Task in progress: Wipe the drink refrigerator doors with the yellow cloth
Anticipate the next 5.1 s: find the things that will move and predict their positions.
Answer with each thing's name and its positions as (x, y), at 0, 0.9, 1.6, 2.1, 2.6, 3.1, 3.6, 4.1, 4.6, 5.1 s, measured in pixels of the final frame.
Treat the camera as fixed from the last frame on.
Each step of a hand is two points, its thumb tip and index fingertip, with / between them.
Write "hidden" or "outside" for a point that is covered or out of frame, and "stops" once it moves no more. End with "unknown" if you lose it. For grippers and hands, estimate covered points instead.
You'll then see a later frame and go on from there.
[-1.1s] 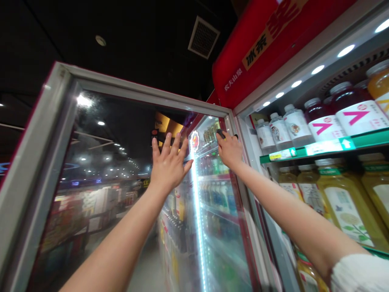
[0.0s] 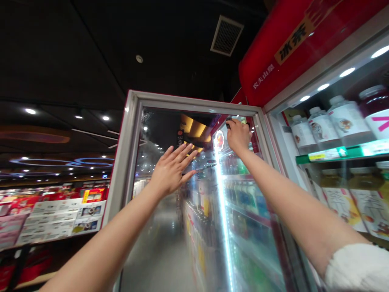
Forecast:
small dark cloth: (232, 126) (212, 135) (160, 140) (146, 141) (146, 152) (147, 161) (177, 164) (201, 168) (225, 164) (244, 163)
glass refrigerator door: (198, 247) (196, 269) (187, 282) outside outside outside outside outside (196, 275) (201, 266)
left hand: (196, 170)/(199, 151) (168, 186)/(176, 168) (148, 196)/(160, 179) (145, 204)/(157, 192) (142, 209)/(154, 194) (137, 224)/(150, 208) (143, 221)/(151, 195) (153, 216)/(149, 190) (196, 203)/(195, 178) (197, 202)/(196, 177)
right hand: (228, 130)/(223, 123) (206, 140)/(203, 130) (163, 149)/(159, 138) (145, 154)/(139, 142) (148, 164)/(139, 155) (150, 174)/(140, 165) (171, 177)/(169, 162) (194, 180)/(193, 163) (219, 174)/(217, 158) (236, 171)/(235, 156)

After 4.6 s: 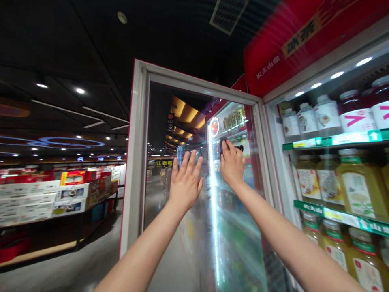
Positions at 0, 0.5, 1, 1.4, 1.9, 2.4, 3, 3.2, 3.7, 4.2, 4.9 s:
small dark cloth: (227, 147) (243, 147) (248, 149) (257, 146) (258, 147) (255, 147) (243, 165) (257, 150) (241, 158) (233, 151) (219, 177)
glass refrigerator door: (207, 227) (210, 221) (212, 213) (212, 213) (217, 212) (218, 218) (215, 221) (216, 221) (214, 224) (215, 225) (217, 226)
left hand: (203, 178)/(203, 157) (203, 177)/(205, 156) (203, 176)/(205, 155) (205, 178)/(205, 154) (210, 177)/(209, 154) (212, 179)/(207, 154) (208, 181)/(205, 155) stops
right hand: (222, 155)/(220, 141) (235, 153)/(235, 141) (245, 157)/(244, 145) (253, 156)/(254, 144) (256, 154)/(257, 144) (251, 153)/(250, 143) (245, 169)/(240, 160) (253, 157)/(250, 147) (237, 166)/(234, 157) (230, 157)/(226, 147) (216, 188)/(209, 178)

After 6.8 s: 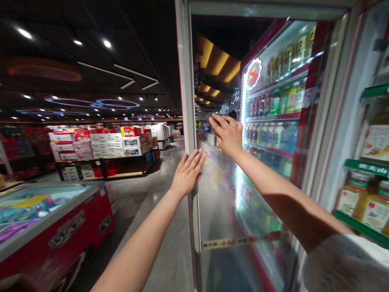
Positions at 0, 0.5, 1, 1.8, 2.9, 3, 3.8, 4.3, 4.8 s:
small dark cloth: (219, 121) (212, 111) (208, 119) (194, 114) (197, 114) (198, 129) (213, 140) (226, 141) (243, 143)
left hand: (200, 173)/(205, 155) (200, 178)/(204, 160) (200, 179)/(204, 161) (200, 182)/(201, 158) (200, 182)/(195, 158) (199, 182)/(193, 158) (199, 179)/(197, 160) (204, 175)/(204, 158) (222, 173)/(220, 153)
right hand: (217, 135)/(208, 123) (209, 124)/(199, 109) (209, 133)/(197, 123) (196, 127)/(182, 118) (200, 128)/(184, 121) (201, 142)/(186, 137) (209, 155)/(199, 147) (220, 153)/(212, 142) (240, 155)/(232, 142)

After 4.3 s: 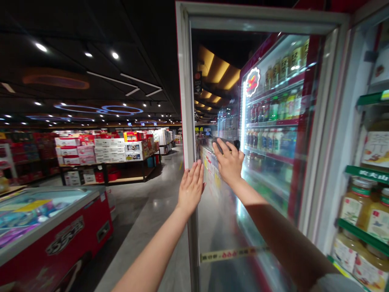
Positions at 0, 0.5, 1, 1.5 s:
small dark cloth: (225, 147) (242, 149) (262, 153) (266, 161)
glass refrigerator door: (250, 182) (251, 181) (249, 176) (247, 170)
left hand: (204, 181)/(203, 164) (222, 179)/(219, 159) (243, 183)/(250, 160) (238, 181)/(248, 159)
right hand: (219, 159)/(212, 147) (239, 161)/(231, 148) (260, 165)/(253, 153) (268, 169)/(260, 158)

